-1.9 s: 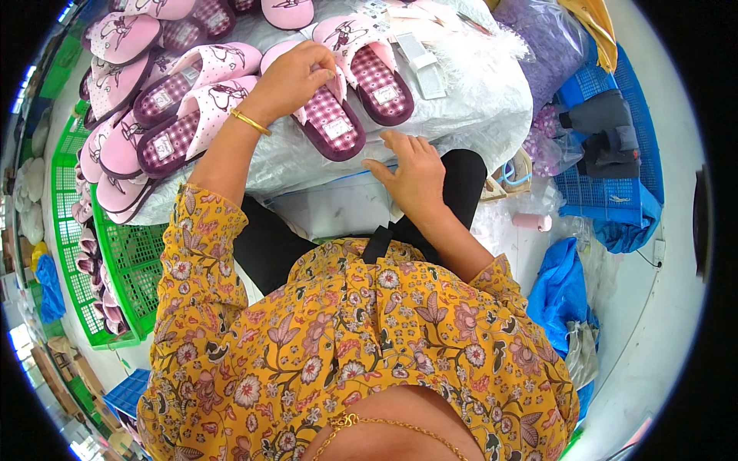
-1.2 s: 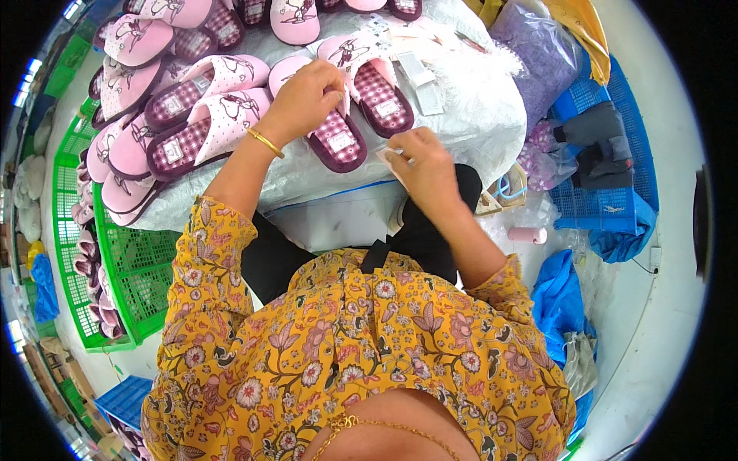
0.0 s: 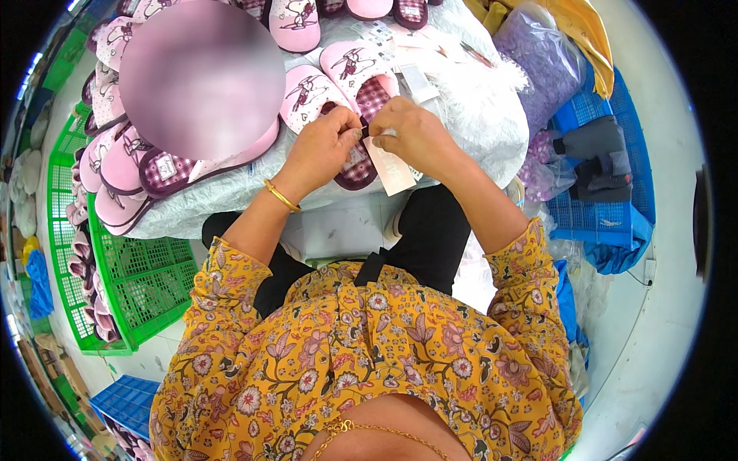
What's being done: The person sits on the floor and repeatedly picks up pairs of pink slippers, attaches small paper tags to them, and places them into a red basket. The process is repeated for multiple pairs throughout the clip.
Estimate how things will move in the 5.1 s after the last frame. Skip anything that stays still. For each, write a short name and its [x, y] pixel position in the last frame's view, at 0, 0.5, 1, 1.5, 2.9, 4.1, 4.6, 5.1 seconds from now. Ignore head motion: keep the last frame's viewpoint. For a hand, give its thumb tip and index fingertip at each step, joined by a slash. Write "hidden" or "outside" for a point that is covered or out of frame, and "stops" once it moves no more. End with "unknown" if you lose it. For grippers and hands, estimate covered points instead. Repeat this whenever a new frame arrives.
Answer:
bunch of pink and white paper tags: [391, 165] [391, 157] [390, 165] [376, 146] [377, 146] [376, 152] [378, 155] [375, 149]
left hand: [356, 134]/[355, 134] [359, 131]/[356, 130] [354, 124]/[353, 125] [358, 127]/[360, 125] [367, 130]/[365, 129] [373, 130]/[373, 123] [368, 132]/[369, 124] [301, 143]/[298, 140]
right hand: [380, 141]/[379, 135] [382, 129]/[379, 124] [383, 139]/[386, 133] [393, 127]/[397, 120] [394, 131]/[396, 120] [387, 132]/[384, 127] [387, 134]/[390, 119] [361, 127]/[360, 80]

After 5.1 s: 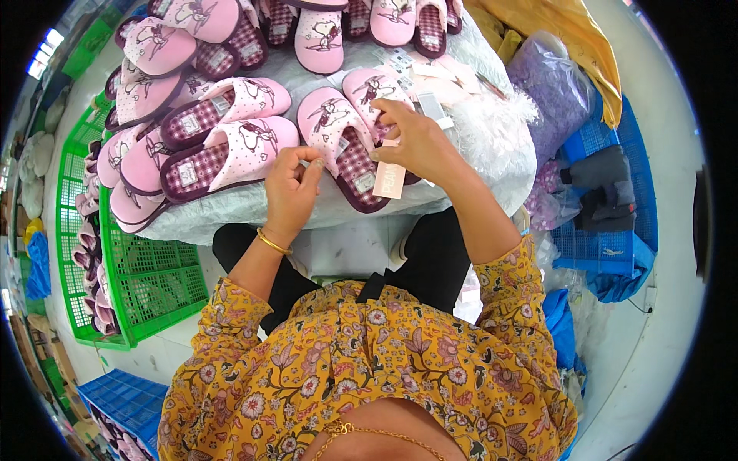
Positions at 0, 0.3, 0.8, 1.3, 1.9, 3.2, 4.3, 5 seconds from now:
pair of pink slippers: [361, 129] [363, 126] outside hidden hidden hidden hidden hidden
pair of pink slippers: [179, 30] [179, 30] [179, 30] [183, 36] [196, 30] [345, 129] [360, 124] [369, 122]
left hand: [320, 165]/[317, 161] [328, 164]/[325, 159] [335, 169]/[332, 163] [337, 170]/[335, 162] [337, 167]/[333, 160] [319, 111]/[308, 86] [346, 119]/[340, 93] [379, 67]/[372, 49]
right hand: [378, 154]/[379, 108] [378, 129]/[381, 107] unknown

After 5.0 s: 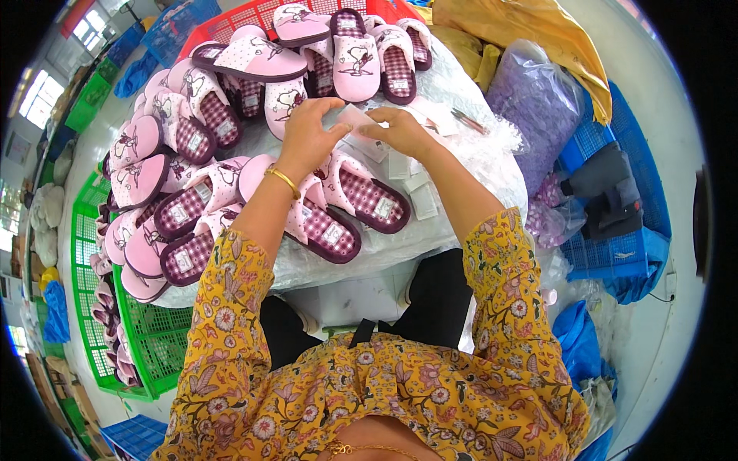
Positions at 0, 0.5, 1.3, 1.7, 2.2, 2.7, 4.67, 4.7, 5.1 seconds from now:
pink paper tag: [359, 121] [340, 117] [436, 142] [464, 158] [474, 177] [469, 198] [389, 312] [397, 305] [428, 326]
thin white tag string: hidden hidden hidden hidden [470, 278] [455, 269] [429, 332] [426, 332] [413, 283]
left hand: [345, 126]/[336, 107] [329, 107]/[322, 117] [424, 130]/[423, 138] [448, 151]/[449, 157] [456, 176]/[457, 179] [447, 205]/[449, 201] [411, 291]/[408, 286] [410, 289]/[406, 284] [411, 281]/[405, 276]
right hand: [361, 131]/[363, 122] [362, 130]/[380, 117] [435, 190]/[432, 184] [422, 247]/[425, 243] [474, 217]/[486, 193] [472, 214]/[485, 192] [417, 296]/[419, 290] [418, 294]/[422, 286] [416, 288]/[423, 275]

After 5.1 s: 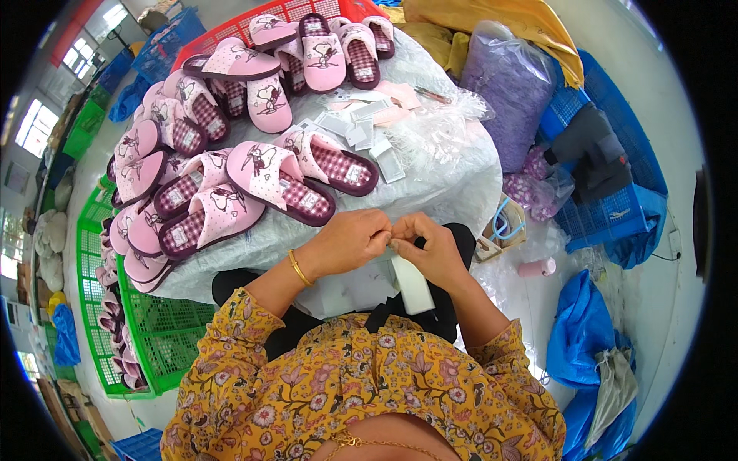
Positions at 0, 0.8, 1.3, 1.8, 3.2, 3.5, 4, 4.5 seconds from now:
pink paper tag: [412, 285] [411, 254] [413, 235] [408, 237] [406, 235] [408, 235] [404, 223] hidden
white printed label: hidden [343, 110] [343, 110] [343, 110] [313, 98] [313, 89] [321, 64] [328, 161]
left hand: [387, 236]/[381, 233] [336, 105]/[341, 94] [317, 118]/[325, 111] [317, 115]/[319, 106] [286, 100]/[278, 99] [281, 90]/[275, 91] [279, 65]/[278, 62] [291, 99]/[296, 86]
right hand: [393, 244]/[399, 232] [421, 236]/[420, 230] [428, 235]/[427, 228] [426, 235]/[426, 229] [428, 235]/[427, 228] [428, 235]/[427, 228] [420, 222]/[419, 216] [357, 172]/[355, 164]

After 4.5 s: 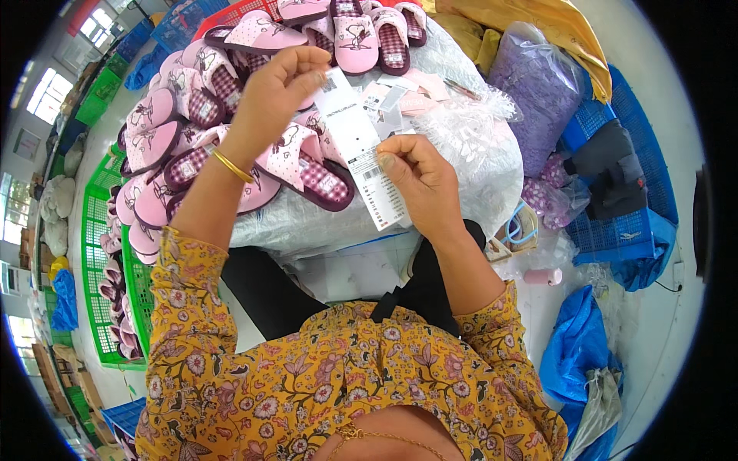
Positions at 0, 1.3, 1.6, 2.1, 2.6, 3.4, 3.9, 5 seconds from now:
pink paper tag: hidden [366, 251] [364, 253] [360, 256] [393, 267] [391, 254] [390, 246] hidden
white printed label: [359, 148] [348, 223] [343, 227] [357, 205] [366, 221] [357, 271] [409, 236] [426, 227]
left hand: [320, 78]/[326, 65] [348, 207]/[348, 201] [345, 209]/[346, 202] [345, 217]/[345, 209] [358, 230]/[359, 220] [360, 224]/[359, 224] [380, 195]/[379, 192] [399, 107]/[382, 99]
right hand: [382, 161]/[381, 152] [373, 197]/[375, 187] [361, 207]/[365, 188] [365, 210]/[370, 196] [373, 223]/[376, 210] [375, 250]/[380, 237] [396, 230]/[399, 222] [418, 233]/[420, 227]

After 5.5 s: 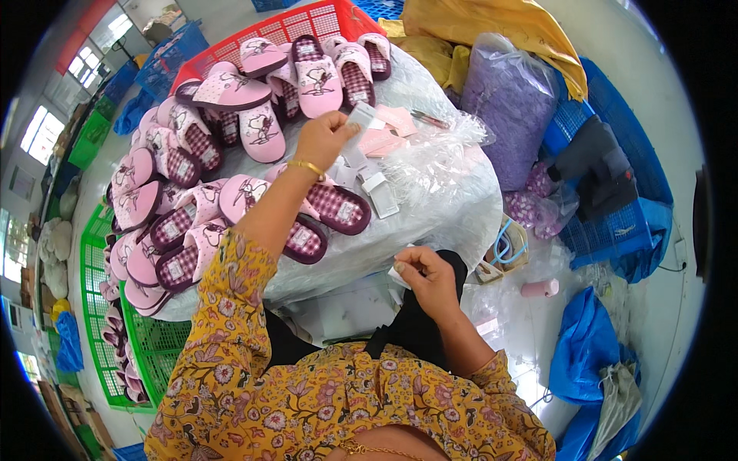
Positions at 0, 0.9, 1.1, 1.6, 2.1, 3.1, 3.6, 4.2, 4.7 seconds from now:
white printed label: [401, 272] [350, 254] [345, 254] [337, 269] [350, 287] [361, 288] [354, 298] [363, 298] [377, 284]
small grey tag: [359, 124] [331, 228] [330, 226] [325, 252] [341, 275] hidden hidden hidden hidden
left hand: [356, 131]/[350, 132] [329, 239]/[331, 227] [325, 242]/[325, 229] [308, 276]/[306, 262] [329, 270]/[332, 271] [323, 266]/[325, 256] outside [334, 166]/[336, 160] [337, 174]/[343, 159]
right hand: [398, 265]/[400, 258] [351, 230]/[350, 210] [350, 231]/[349, 214] [336, 247]/[332, 234] [347, 269]/[344, 256] [364, 285]/[364, 279] [367, 289]/[368, 285] [374, 297]/[373, 290] [387, 289]/[388, 285]

